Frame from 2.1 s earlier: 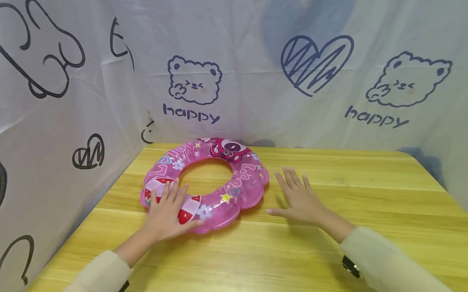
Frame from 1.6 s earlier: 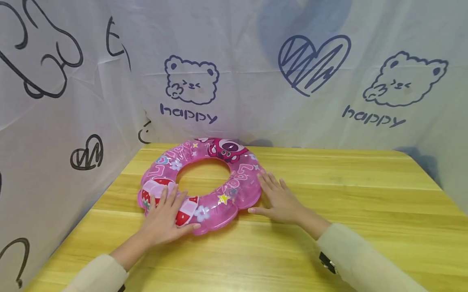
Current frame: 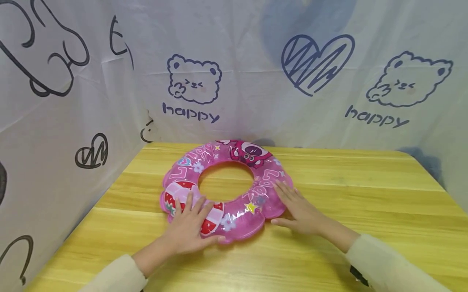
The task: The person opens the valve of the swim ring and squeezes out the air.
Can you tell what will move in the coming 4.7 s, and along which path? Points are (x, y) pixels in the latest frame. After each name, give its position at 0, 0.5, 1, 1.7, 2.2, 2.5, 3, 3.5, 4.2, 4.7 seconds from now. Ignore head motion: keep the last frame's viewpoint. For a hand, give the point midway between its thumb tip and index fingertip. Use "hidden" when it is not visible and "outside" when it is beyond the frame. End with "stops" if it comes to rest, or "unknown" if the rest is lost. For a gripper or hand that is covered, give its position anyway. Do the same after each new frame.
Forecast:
pink inflatable swim ring: (226, 189) (234, 193) (245, 196) (251, 196) (255, 199) (257, 200) (259, 200) stops
left hand: (217, 214) (227, 219) (224, 217) (228, 215) (238, 222) (241, 224) (251, 225) (257, 229) (247, 219) (246, 220)
right hand: (269, 199) (279, 202) (294, 203) (300, 200) (305, 196) (305, 194) (306, 193) (309, 195) stops

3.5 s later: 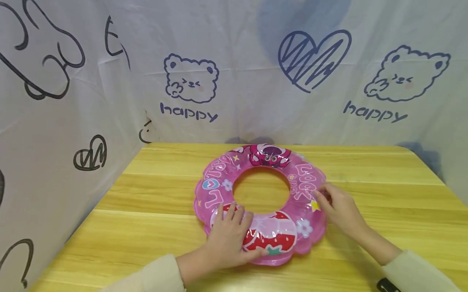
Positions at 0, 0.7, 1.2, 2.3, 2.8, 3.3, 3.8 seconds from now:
left hand: (257, 227) (246, 217) (246, 218) stops
right hand: (309, 192) (311, 192) (311, 192) (316, 190) (317, 191) (316, 189) (322, 189)

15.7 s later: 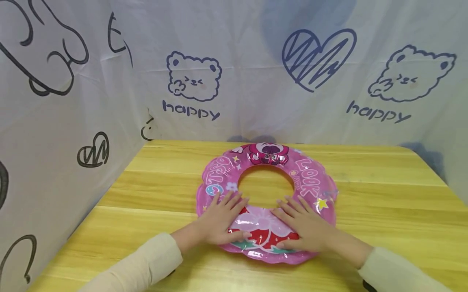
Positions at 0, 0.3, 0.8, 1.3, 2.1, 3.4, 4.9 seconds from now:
pink inflatable swim ring: (266, 199) (269, 200) (271, 199) (270, 199) (270, 199) (271, 197) (278, 200)
left hand: (247, 212) (249, 216) (254, 216) (253, 219) unknown
right hand: (269, 223) (280, 222) (276, 215) (263, 226) (262, 229) (262, 228) (285, 232)

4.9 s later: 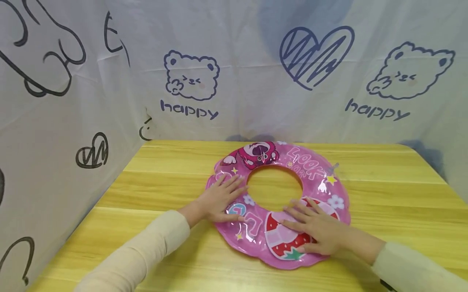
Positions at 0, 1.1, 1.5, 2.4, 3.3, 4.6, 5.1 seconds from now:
left hand: (244, 198) (249, 212) (252, 212) (255, 216) unknown
right hand: (283, 230) (306, 215) (278, 217) unknown

